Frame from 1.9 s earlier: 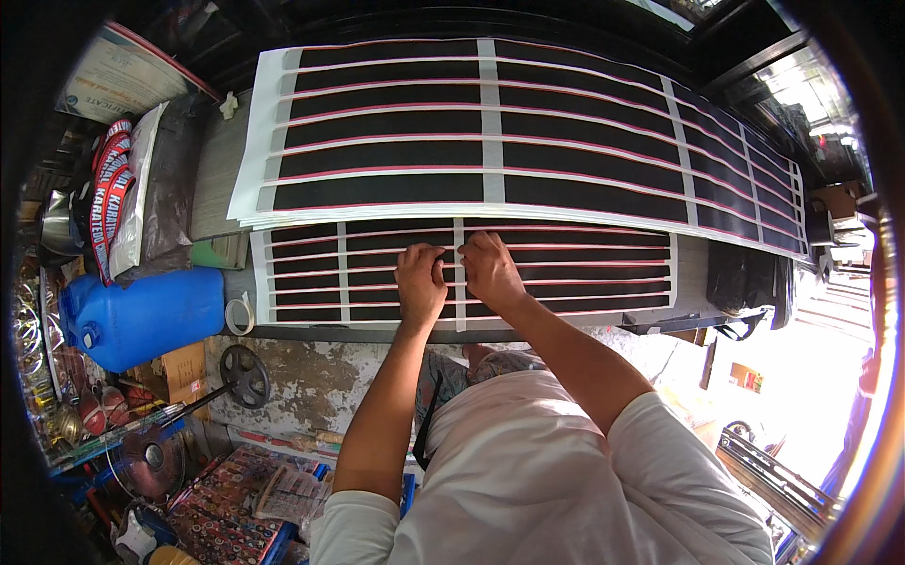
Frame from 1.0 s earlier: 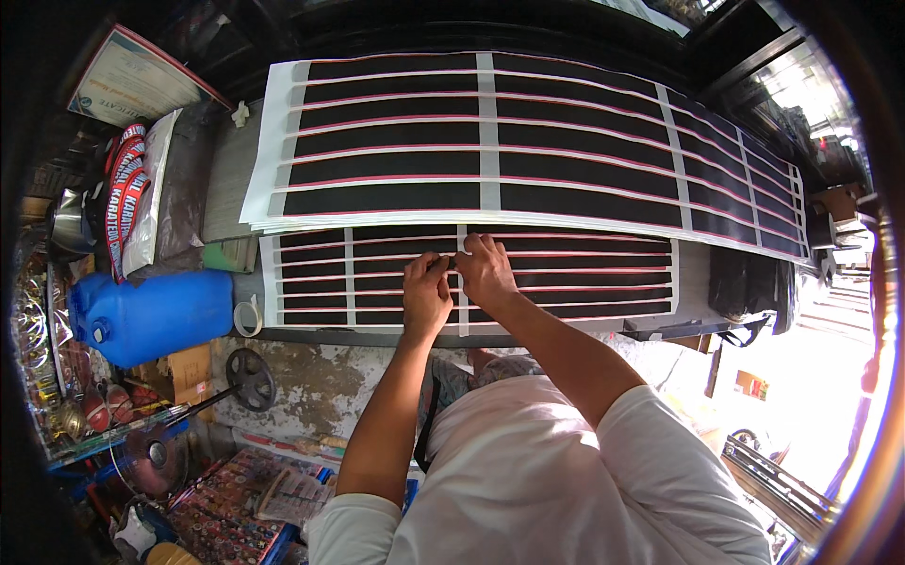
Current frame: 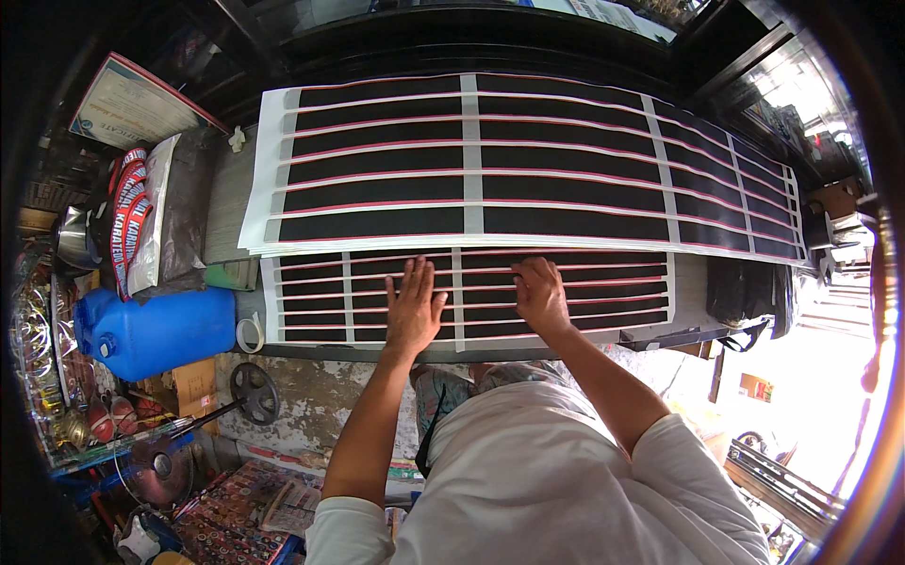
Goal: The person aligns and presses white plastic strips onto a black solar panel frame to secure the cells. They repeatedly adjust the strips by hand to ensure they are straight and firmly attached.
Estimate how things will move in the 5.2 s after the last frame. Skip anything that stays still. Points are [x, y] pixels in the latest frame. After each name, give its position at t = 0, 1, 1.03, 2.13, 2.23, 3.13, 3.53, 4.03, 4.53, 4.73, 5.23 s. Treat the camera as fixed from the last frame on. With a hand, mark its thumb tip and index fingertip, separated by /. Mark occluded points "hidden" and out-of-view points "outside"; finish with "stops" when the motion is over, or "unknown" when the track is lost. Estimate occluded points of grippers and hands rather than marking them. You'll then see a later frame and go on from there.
left hand: [444, 295]/[429, 263] [449, 283]/[450, 263] [449, 282]/[450, 262] [398, 285]/[386, 257] [400, 283]/[386, 256] [463, 278]/[442, 252] [457, 270]/[445, 249] stops
right hand: [521, 281]/[516, 269] [463, 273]/[457, 266] [463, 271]/[457, 265] [563, 288]/[560, 278] [559, 287]/[555, 277] [536, 290]/[531, 280] [481, 253]/[484, 246] [473, 253]/[471, 236] [473, 254]/[468, 233] [471, 253]/[467, 234] [473, 245]/[468, 229]

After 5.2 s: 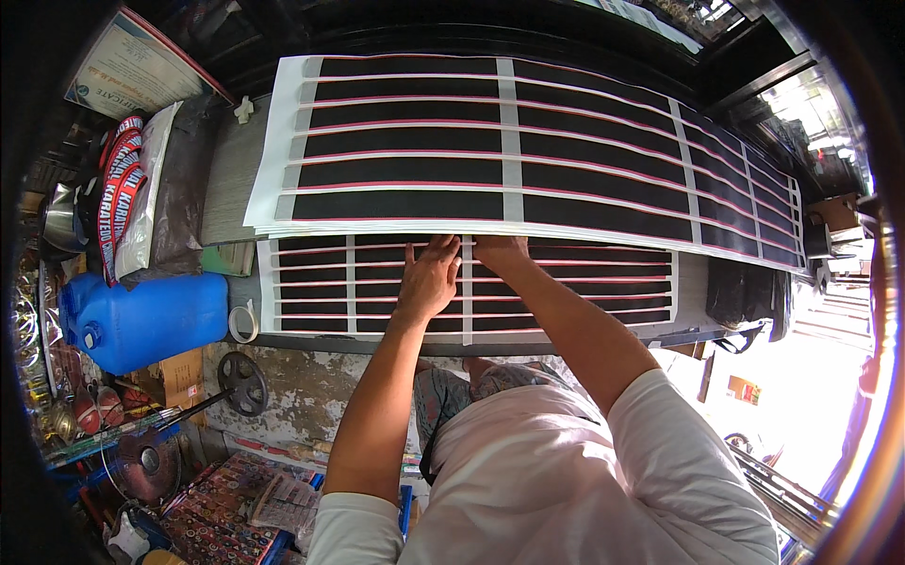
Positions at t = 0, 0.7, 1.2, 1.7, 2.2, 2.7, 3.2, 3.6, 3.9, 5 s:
right hand: [481, 236]/[475, 219] [474, 228]/[476, 202] [478, 219]/[479, 202] [480, 217]/[479, 207] [468, 217]/[467, 206] [478, 225]/[477, 209] [485, 228]/[481, 207] [490, 247]/[489, 232] [490, 248]/[486, 231] [471, 229]/[468, 216]

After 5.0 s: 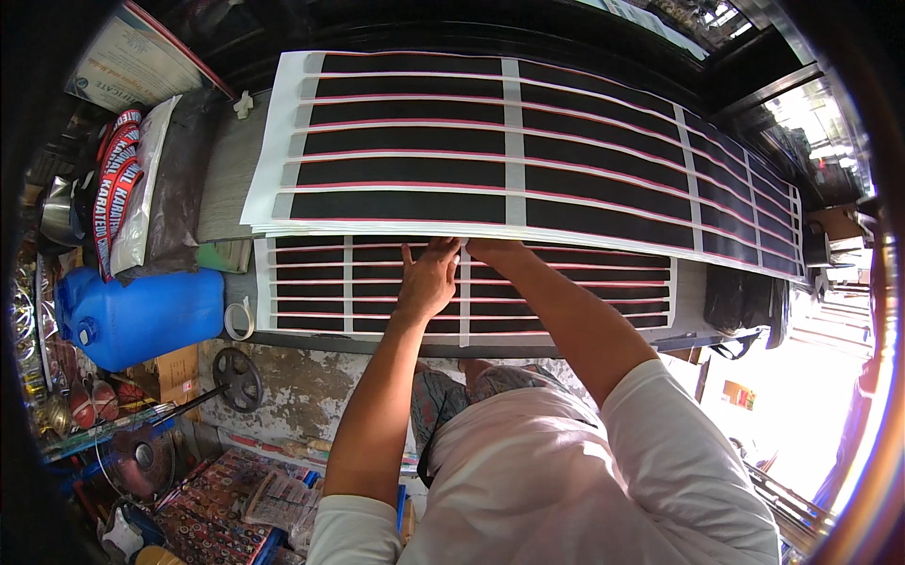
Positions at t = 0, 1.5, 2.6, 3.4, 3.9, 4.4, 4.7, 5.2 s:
left hand: [454, 260]/[458, 239] outside [385, 388]/[380, 377] [416, 348]/[413, 324] [416, 341]/[415, 321] [451, 332]/[453, 307] stops
right hand: [470, 229]/[468, 216] [549, 367]/[547, 363] [648, 341]/[651, 336] [666, 318]/[665, 316] [653, 310]/[650, 313] [547, 321]/[541, 324] [521, 320]/[512, 323] [501, 326]/[489, 331]

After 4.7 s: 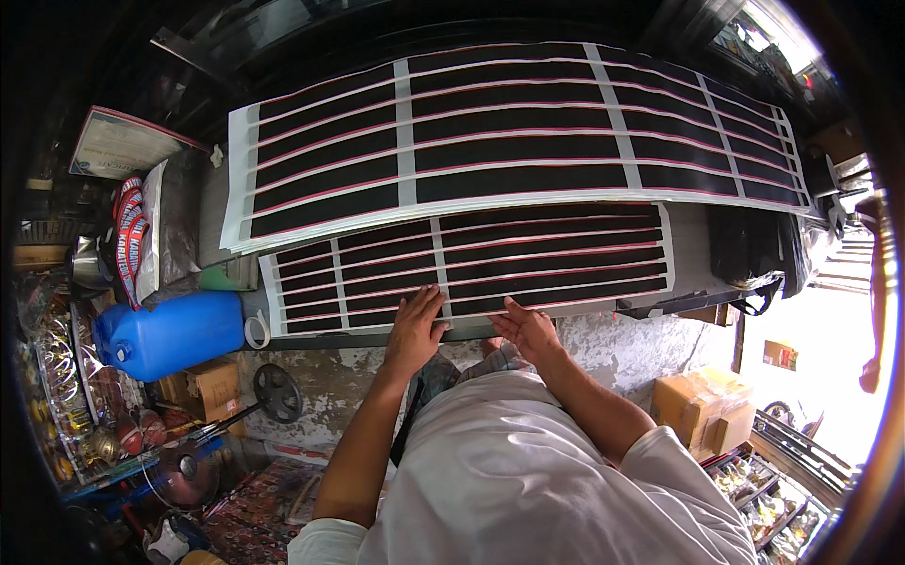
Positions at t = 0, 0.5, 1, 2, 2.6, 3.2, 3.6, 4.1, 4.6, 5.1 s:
left hand: [445, 323]/[444, 295] [445, 324]/[443, 297] [443, 326]/[445, 299] [446, 323]/[445, 296] [444, 318]/[446, 299] [437, 336]/[429, 310] [443, 316]/[438, 301] [447, 319]/[451, 302] [448, 320]/[452, 301] [441, 317]/[438, 304]
right hand: [508, 299]/[503, 303] [486, 307]/[478, 314] [475, 311]/[471, 315] [481, 310]/[473, 312] [503, 306]/[495, 312] [656, 281]/[657, 285] [657, 280]/[669, 278] [666, 278]/[672, 278] [483, 312]/[470, 304] [469, 311]/[459, 303]

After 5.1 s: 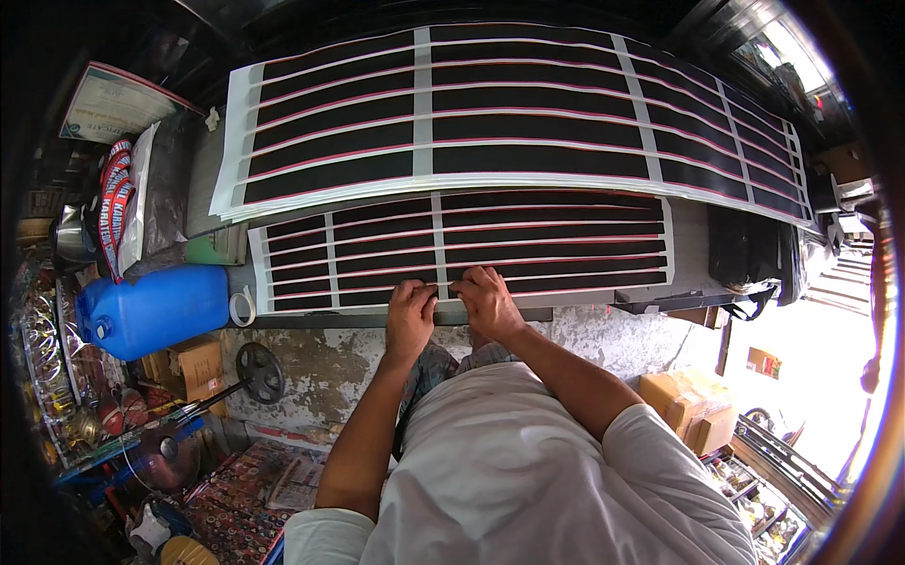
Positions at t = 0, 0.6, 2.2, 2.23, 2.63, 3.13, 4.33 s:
left hand: [435, 300]/[434, 287] [434, 294]/[434, 286] [450, 305]/[447, 294] [451, 305]/[447, 294] [443, 303]/[439, 287] [396, 313]/[405, 312] [437, 288]/[444, 287]
right hand: [465, 295]/[456, 287] [461, 291]/[456, 289] [462, 295]/[463, 290] [462, 294]/[463, 290] [464, 292]/[463, 286] [560, 300]/[556, 292] [644, 245]/[660, 226]

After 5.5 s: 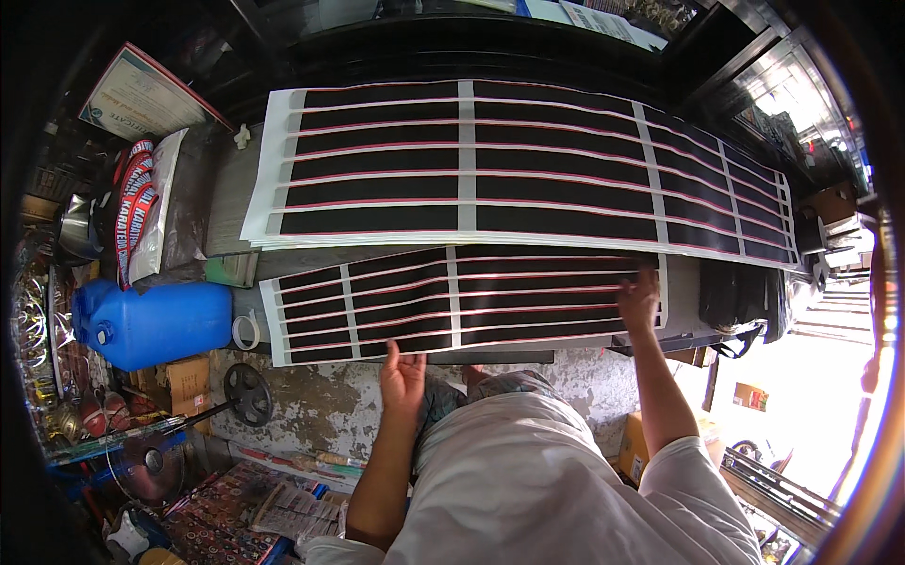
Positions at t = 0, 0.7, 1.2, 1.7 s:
left hand: [388, 343]/[398, 332] [365, 331]/[373, 321] stops
right hand: [622, 284]/[633, 261] [459, 254]/[457, 248] [470, 255]/[466, 250] [462, 265]/[455, 256]

